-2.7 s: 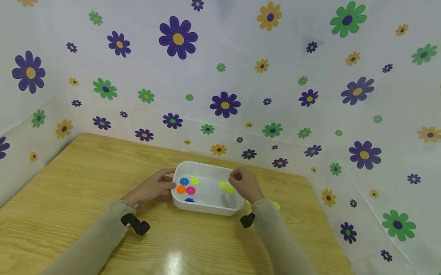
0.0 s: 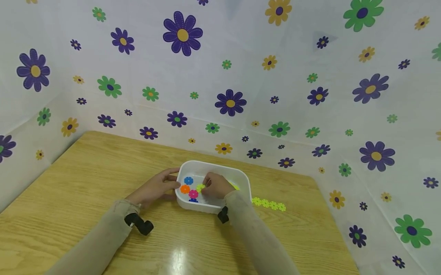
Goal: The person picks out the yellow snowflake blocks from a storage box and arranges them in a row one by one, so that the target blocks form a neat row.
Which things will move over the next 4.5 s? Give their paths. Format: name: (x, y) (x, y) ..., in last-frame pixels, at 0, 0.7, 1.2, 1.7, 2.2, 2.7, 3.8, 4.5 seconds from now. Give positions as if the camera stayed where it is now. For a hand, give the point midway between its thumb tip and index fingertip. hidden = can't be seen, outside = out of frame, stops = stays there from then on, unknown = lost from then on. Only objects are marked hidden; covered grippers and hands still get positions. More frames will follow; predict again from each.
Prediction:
yellow snowflake block: (201, 188) (213, 186) (252, 183) (286, 199) (291, 208) (289, 208) hidden (289, 209)
right hand: (204, 187) (217, 183) (255, 181) (286, 194) (292, 203) (291, 205) (264, 184) (230, 182)

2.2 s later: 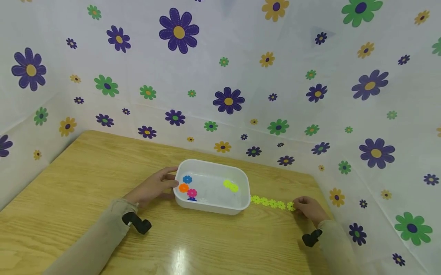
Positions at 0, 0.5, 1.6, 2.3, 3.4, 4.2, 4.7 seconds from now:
yellow snowflake block: (228, 184) (228, 184) (228, 184) (228, 184) (218, 189) (217, 190) (254, 184)
right hand: (292, 202) (290, 203) (263, 183) (229, 180) (219, 189) (220, 184) (256, 179)

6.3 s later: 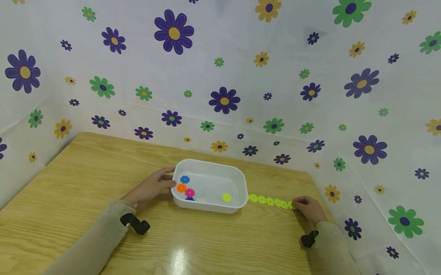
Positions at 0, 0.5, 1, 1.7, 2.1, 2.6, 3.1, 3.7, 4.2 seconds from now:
yellow snowflake block: (227, 198) (227, 198) (227, 198) (227, 198) hidden hidden hidden (215, 201) (212, 195)
right hand: (291, 201) (290, 200) (274, 186) (238, 185) (222, 194) (217, 194) (219, 196) (214, 196) (214, 191)

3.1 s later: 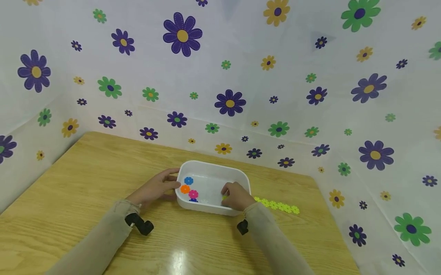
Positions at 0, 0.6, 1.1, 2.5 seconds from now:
yellow snowflake block: hidden (219, 203) (216, 197) (300, 204)
right hand: (223, 198) (218, 198) (218, 192) (300, 201)

